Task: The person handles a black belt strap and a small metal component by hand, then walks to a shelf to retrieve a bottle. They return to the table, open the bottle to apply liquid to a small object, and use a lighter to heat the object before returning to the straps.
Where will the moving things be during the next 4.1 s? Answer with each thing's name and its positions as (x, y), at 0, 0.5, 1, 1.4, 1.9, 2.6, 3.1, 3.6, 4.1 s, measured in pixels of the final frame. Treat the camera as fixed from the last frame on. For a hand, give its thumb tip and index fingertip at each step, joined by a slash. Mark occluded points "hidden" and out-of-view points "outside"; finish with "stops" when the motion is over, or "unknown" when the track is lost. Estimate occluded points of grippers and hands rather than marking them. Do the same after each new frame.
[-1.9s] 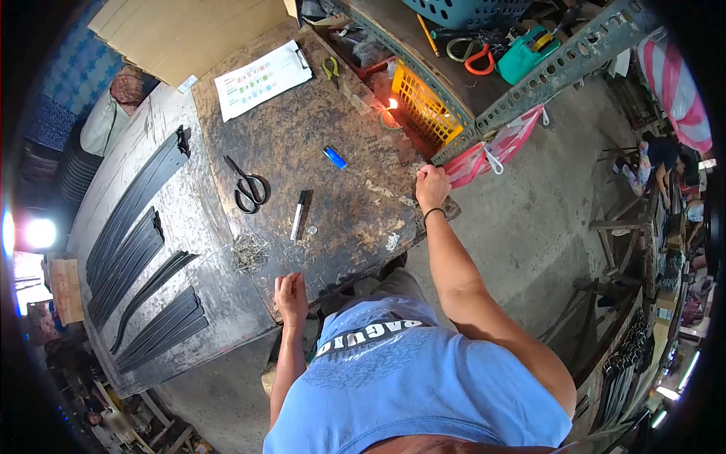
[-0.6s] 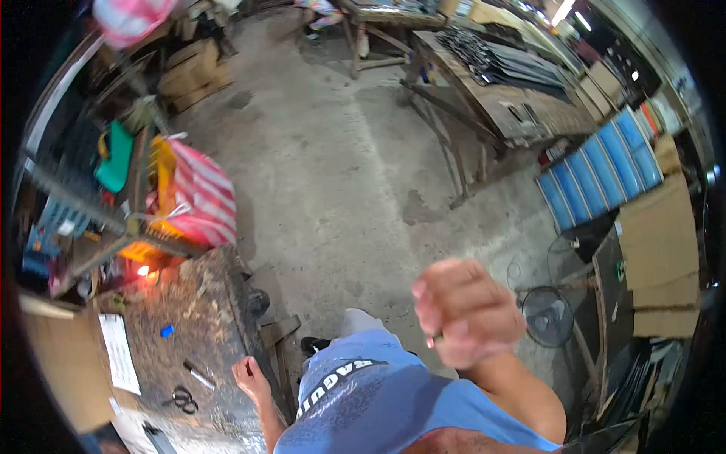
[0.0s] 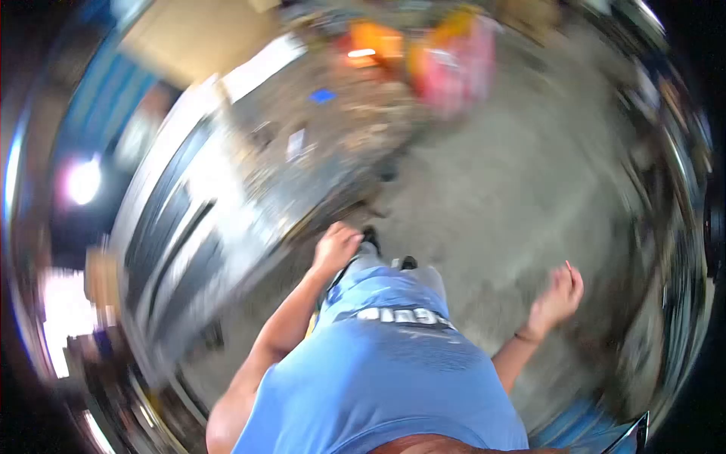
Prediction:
black belt strap: (172, 252) (172, 252) (172, 252) (172, 252) (167, 270) (191, 321) (189, 316) (201, 303) (201, 303)
small metal component with thin wire: (526, 217) (504, 175) hidden hidden hidden hidden hidden hidden hidden
left hand: (359, 239)/(356, 236) (297, 296)/(295, 295) (211, 282)/(206, 279) (181, 250)/(177, 247) (178, 249)/(178, 251) (207, 301)/(196, 296) (207, 304)/(195, 299) (148, 419)/(130, 409) (143, 401)/(126, 389)
right hand: (566, 270)/(571, 266) (509, 178)/(510, 173) (434, 182)/(436, 175) (242, 208)/(247, 200) (209, 212)/(212, 205) (204, 280)/(204, 270) (263, 235)/(264, 228) (267, 234)/(266, 230) (298, 217)/(298, 216)

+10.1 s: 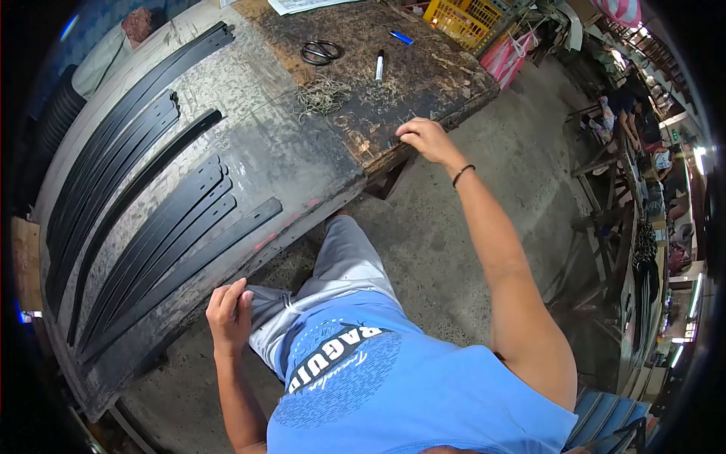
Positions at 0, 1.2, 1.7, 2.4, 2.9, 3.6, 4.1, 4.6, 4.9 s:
black belt strap: (179, 277) (179, 277) (179, 277) (175, 280) (169, 287) (191, 259) (168, 283) (166, 288) (165, 289)
small metal component with thin wire: hidden (388, 146) (387, 148) hidden hidden (587, 364) (442, 189) (264, 201) (264, 219)
left hand: (247, 294)/(242, 283) (227, 276)/(222, 267) (232, 258)/(229, 249) (247, 235)/(238, 223) (233, 244)/(224, 235) (238, 235)/(234, 229) (252, 232)/(249, 228) (260, 225)/(259, 220) (258, 224)/(256, 223)
right hand: (404, 136)/(401, 133) (393, 148)/(388, 142) (395, 148)/(394, 144) (434, 230)/(434, 227) (439, 230)/(438, 229) (587, 351)/(596, 354) (444, 189)/(443, 183) (269, 200)/(269, 196) (267, 217)/(266, 210)

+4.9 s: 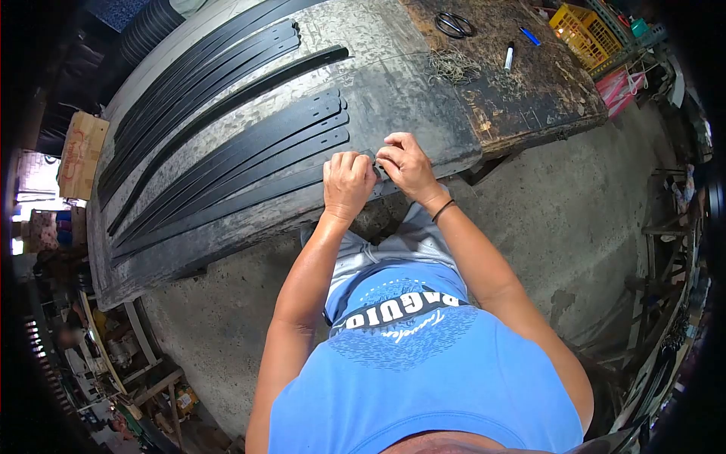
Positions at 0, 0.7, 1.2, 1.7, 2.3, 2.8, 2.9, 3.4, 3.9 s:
small metal component with thin wire: (377, 161) (380, 148) (383, 139) (374, 140) (367, 150) (371, 144) (377, 136) (391, 136) (395, 145)
left hand: (368, 165)/(367, 162) (368, 165)/(366, 162) (375, 179)/(370, 172) (365, 153)/(363, 149) (361, 152)/(360, 150) (370, 166)/(364, 166) (383, 196)/(372, 199) (352, 163)/(350, 157) (369, 166)/(370, 155)

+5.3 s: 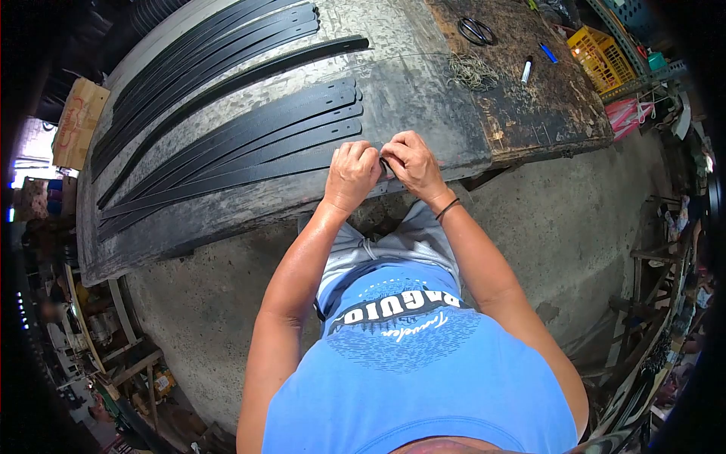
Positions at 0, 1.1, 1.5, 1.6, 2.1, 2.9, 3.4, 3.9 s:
small metal component with thin wire: (382, 159) (383, 158) (384, 157) (387, 147) (410, 150) (394, 148) (384, 147) hidden
left hand: (374, 160)/(373, 156) (362, 171)/(365, 166) (367, 173)/(368, 164) (372, 173)/(374, 163) (384, 153)/(375, 135) (377, 163)/(367, 153) stops
right hand: (387, 157)/(386, 151) (387, 156)/(386, 152) (387, 155)/(387, 150) (392, 150)/(391, 145) (407, 126)/(406, 124) unknown

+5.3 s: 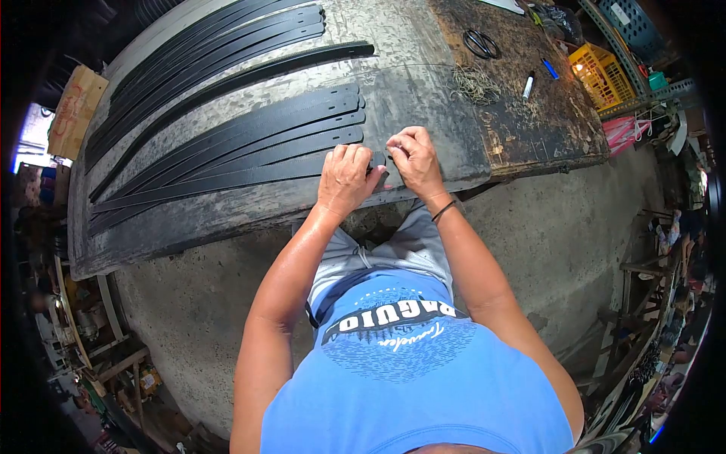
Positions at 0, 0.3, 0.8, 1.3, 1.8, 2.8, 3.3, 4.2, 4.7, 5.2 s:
black belt strap: (236, 178) (235, 178) (237, 177) (237, 177) (238, 178) (238, 179) (240, 180) (191, 201) (191, 201) (236, 189)
left hand: (381, 170)/(370, 156) (379, 172)/(368, 157) (379, 171)/(379, 155) (378, 170)/(370, 151) (380, 170)/(375, 152) (378, 170)/(370, 149) (379, 171)/(383, 150) (231, 106)/(208, 97) (234, 106)/(214, 98) (380, 170)/(366, 148)
right hand: (392, 148)/(392, 143) (389, 151)/(389, 146) (395, 144)/(395, 140) (389, 150)/(389, 146) (395, 143)/(397, 140) (390, 151)/(393, 148) (413, 133)/(415, 135) stops

